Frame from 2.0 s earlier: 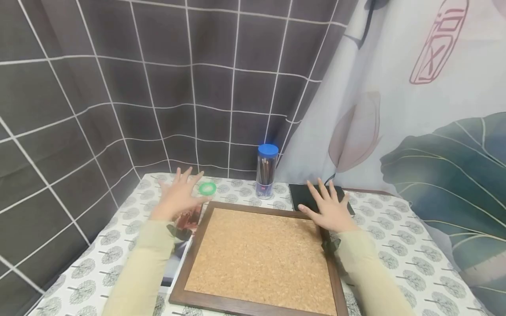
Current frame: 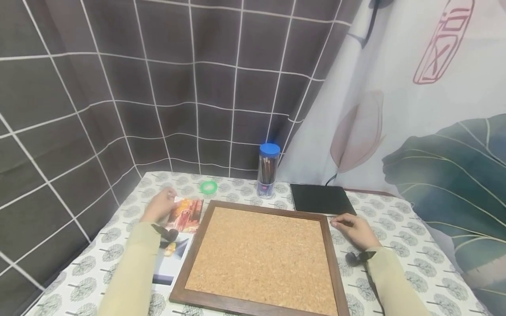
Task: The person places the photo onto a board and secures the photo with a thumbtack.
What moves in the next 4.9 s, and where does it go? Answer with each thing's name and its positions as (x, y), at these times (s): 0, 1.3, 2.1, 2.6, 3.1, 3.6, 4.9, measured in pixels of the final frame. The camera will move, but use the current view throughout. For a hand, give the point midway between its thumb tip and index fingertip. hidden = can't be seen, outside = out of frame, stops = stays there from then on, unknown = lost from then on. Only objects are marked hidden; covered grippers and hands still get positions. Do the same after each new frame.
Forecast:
dog photo with autumn leaves: (185, 215) (230, 233) stops
left hand: (179, 200) (225, 212) (229, 217) stops

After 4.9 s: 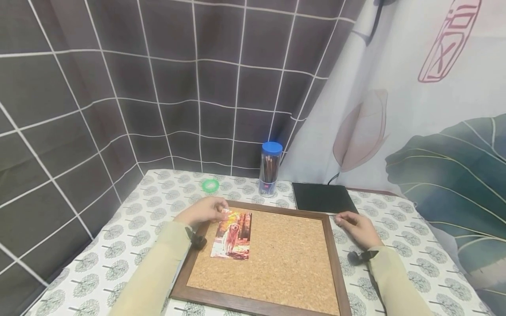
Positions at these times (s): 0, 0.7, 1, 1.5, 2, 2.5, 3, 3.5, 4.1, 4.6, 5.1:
small thumbtack: (337, 218) (257, 207) (236, 214) stops
right hand: (340, 218) (260, 210) (237, 217) stops

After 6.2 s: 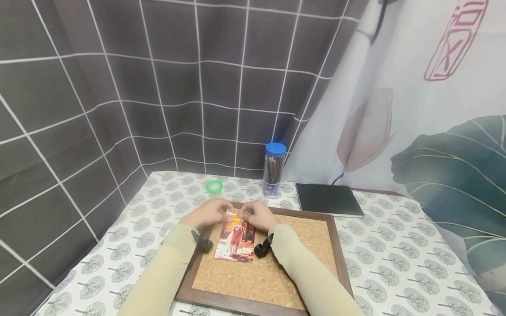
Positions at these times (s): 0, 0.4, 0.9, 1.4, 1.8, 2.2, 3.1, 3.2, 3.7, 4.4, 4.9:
left hand: (235, 218) (236, 218) (236, 218) (236, 218) (235, 218) (235, 218) (234, 215) (234, 214) (196, 193) (176, 237) (176, 238)
right hand: (243, 218) (243, 219) (243, 220) (243, 222) (243, 223) (245, 222) (251, 206) stops

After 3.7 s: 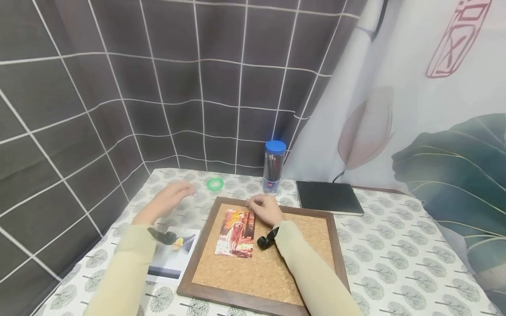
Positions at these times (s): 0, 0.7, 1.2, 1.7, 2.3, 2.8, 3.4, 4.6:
white-bordered photo of a yellow figure: (173, 254) (171, 254) (171, 253) (171, 252) (172, 250) (172, 249) (173, 250) (243, 213)
left hand: (196, 190) (177, 233) (176, 234) (176, 230) (177, 229) (176, 230) (177, 229) (233, 195)
right hand: (249, 205) (250, 205) (250, 205) (249, 205) (249, 206) (250, 207) (249, 207) (349, 212)

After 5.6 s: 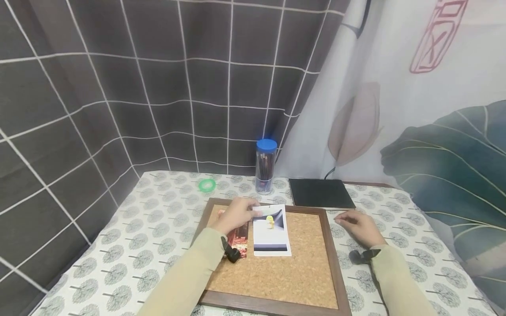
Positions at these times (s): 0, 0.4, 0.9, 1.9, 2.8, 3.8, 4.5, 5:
small thumbtack: hidden hidden hidden hidden hidden (333, 217) (326, 208) (269, 206)
right hand: (340, 221) (341, 218) (341, 217) (342, 217) (341, 217) (338, 219) (330, 210) (273, 209)

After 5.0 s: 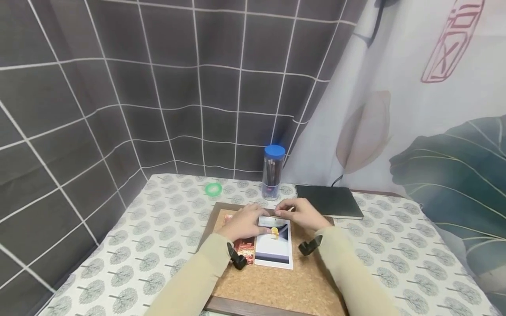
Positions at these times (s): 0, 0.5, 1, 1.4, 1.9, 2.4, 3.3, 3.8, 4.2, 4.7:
small thumbtack: (276, 212) (276, 222) stops

